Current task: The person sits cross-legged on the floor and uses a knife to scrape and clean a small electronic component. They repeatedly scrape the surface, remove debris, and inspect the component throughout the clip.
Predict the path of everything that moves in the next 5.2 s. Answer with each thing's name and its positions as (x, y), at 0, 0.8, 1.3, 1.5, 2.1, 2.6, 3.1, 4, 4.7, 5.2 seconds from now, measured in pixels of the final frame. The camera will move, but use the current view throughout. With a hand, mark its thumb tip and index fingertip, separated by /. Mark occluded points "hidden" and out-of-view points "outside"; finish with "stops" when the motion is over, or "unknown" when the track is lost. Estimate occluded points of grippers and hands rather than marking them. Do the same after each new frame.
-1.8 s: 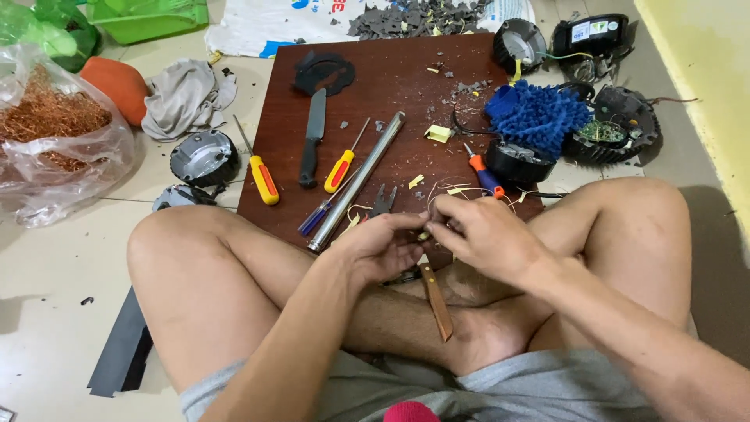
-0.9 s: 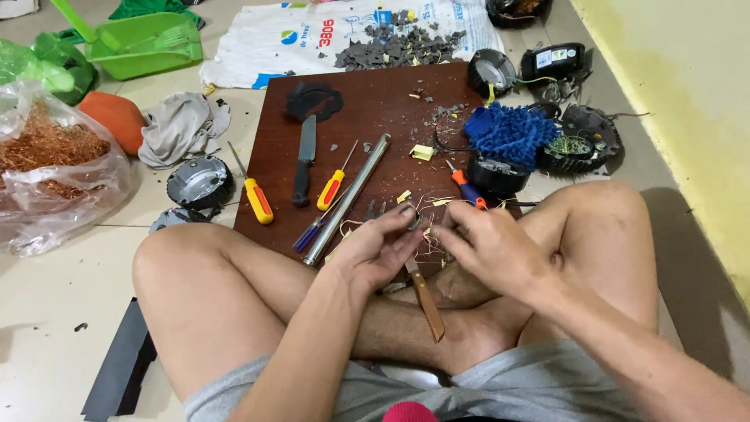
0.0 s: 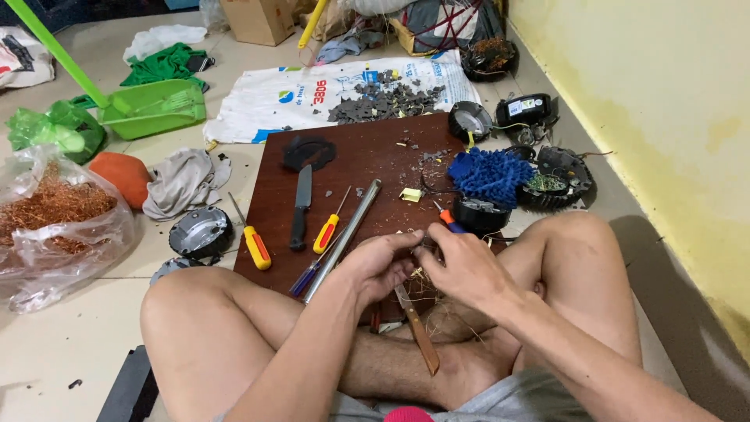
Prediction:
small black and yellow electronic component: (418, 240) (426, 251) (404, 238) (416, 252) (413, 239) (420, 242) (411, 242) (418, 264) (413, 243) (422, 257)
left hand: (421, 235)/(411, 240) (422, 242)/(418, 246) (396, 228)/(399, 236) (415, 241)/(409, 248) (406, 228)/(407, 234) (411, 232)/(409, 233) (400, 233)/(406, 238) (419, 251)/(413, 261) (404, 233)/(406, 242) (416, 246)/(415, 250)
right hand: (423, 255)/(430, 253) (436, 241)/(435, 242) (421, 260)/(424, 259) (449, 258)/(448, 251) (420, 261)/(425, 257) (435, 241)/(433, 245) (425, 273)/(430, 270) (429, 258)/(432, 264) (423, 266)/(415, 267) (445, 245)/(442, 255)

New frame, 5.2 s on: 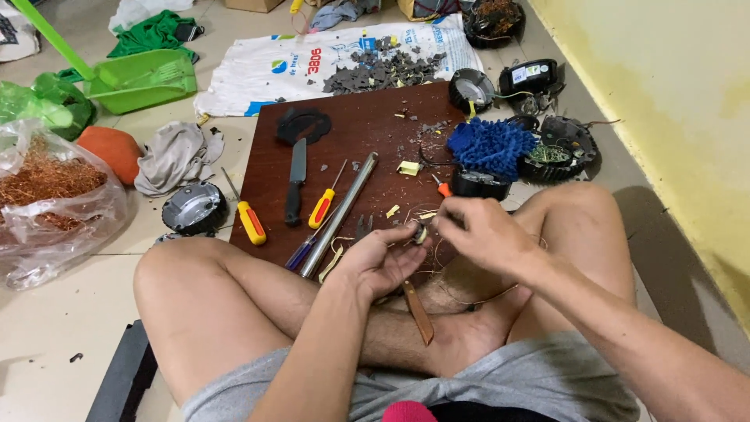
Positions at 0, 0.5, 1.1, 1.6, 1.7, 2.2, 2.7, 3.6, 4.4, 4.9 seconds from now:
small black and yellow electronic component: (418, 234) (400, 228) (414, 236) (421, 244) (417, 238) (418, 244) (426, 227) (444, 214) (442, 224) (469, 225)
left hand: (412, 224)/(411, 227) (388, 219)/(391, 227) (412, 229)/(408, 239) (413, 237)/(414, 235) (409, 231)/(410, 233) (412, 237)/(416, 242) (417, 214)/(415, 220) (430, 206)/(436, 216) (445, 206)/(429, 226) (410, 267)/(388, 262)
right hand: (442, 221)/(439, 232) (428, 253)/(431, 253) (422, 242)/(427, 240) (430, 244)/(433, 247) (426, 243)/(426, 244) (427, 237)/(429, 230) (430, 231)/(445, 246) (445, 235)/(458, 255) (444, 210)/(435, 214) (487, 225)/(474, 209)

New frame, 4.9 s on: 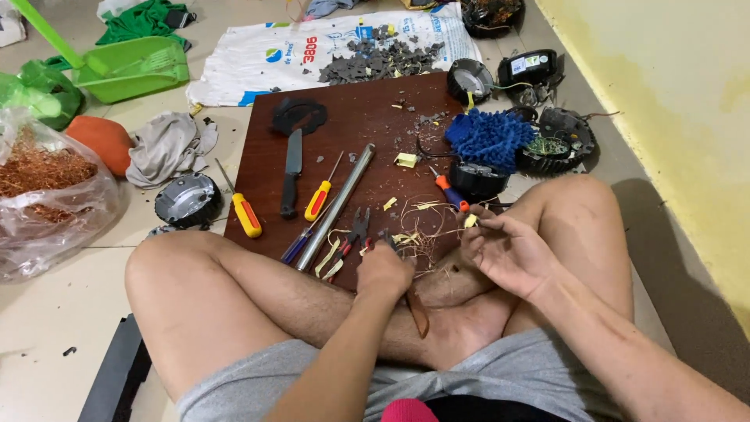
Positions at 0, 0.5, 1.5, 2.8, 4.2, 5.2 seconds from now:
small black and yellow electronic component: (469, 220) (473, 213) (459, 225) (463, 238) (452, 246) (463, 233)
wooden-handled knife: (416, 311) (367, 274) (452, 241) (459, 245) (453, 333) (367, 314)
left hand: (408, 262)/(387, 257) (367, 231)/(368, 230) (440, 248)/(440, 255) (452, 250)/(455, 269) (437, 249)/(441, 267) (442, 245)/(438, 244)
right hand: (487, 220)/(474, 204) (487, 207)/(474, 211) (465, 218)/(464, 215) (465, 231)/(464, 226) (469, 237)/(451, 243) (471, 216)/(472, 224)

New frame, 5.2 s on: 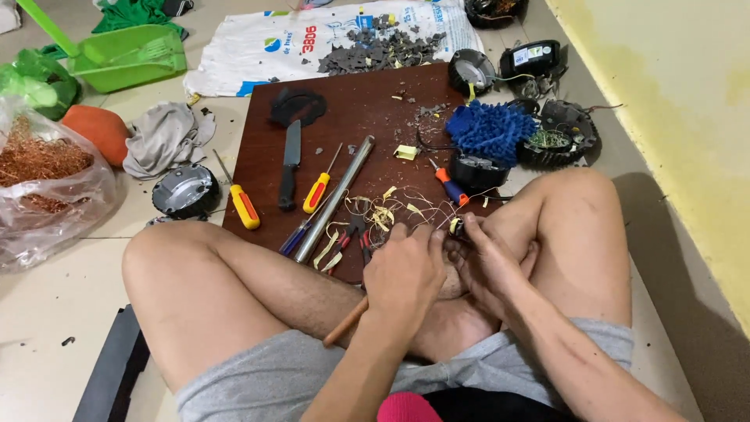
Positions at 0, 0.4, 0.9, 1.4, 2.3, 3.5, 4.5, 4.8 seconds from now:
small black and yellow electronic component: (457, 227) (452, 229) (449, 231) (447, 233) (436, 254) (447, 237) stops
wooden-handled knife: (355, 314) (350, 343) (432, 238) (430, 241) (418, 152) (340, 308) (414, 258) (436, 243)
left hand: (436, 239)/(432, 239) (433, 246)/(426, 239) (438, 247)/(433, 244) (435, 248)/(426, 251) (415, 169)/(414, 176) (423, 253)/(440, 237) (427, 220)/(424, 231) (427, 252)/(434, 264)
right hand: (466, 210)/(467, 218) (462, 212)/(462, 217) (454, 217)/(452, 215) (453, 221)/(451, 221) (436, 242)/(434, 241) (458, 219)/(450, 229) (457, 221)/(447, 223) (458, 224)/(447, 220)

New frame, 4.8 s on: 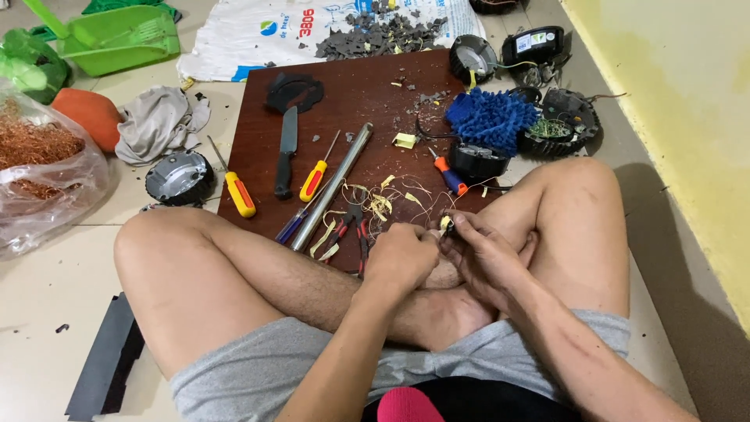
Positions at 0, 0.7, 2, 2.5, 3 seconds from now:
small black and yellow electronic component: (448, 225) (444, 233) (437, 244) (436, 245) (431, 240)
wooden-handled knife: (435, 234) (431, 235) (418, 226) hidden hidden
left hand: (426, 243)/(433, 256) (427, 239)/(426, 245) (417, 237)/(423, 240) stops
right hand: (458, 215)/(446, 211) (450, 219)/(443, 222) (440, 227)/(435, 233) (443, 231)/(435, 238) (434, 239)/(433, 233)

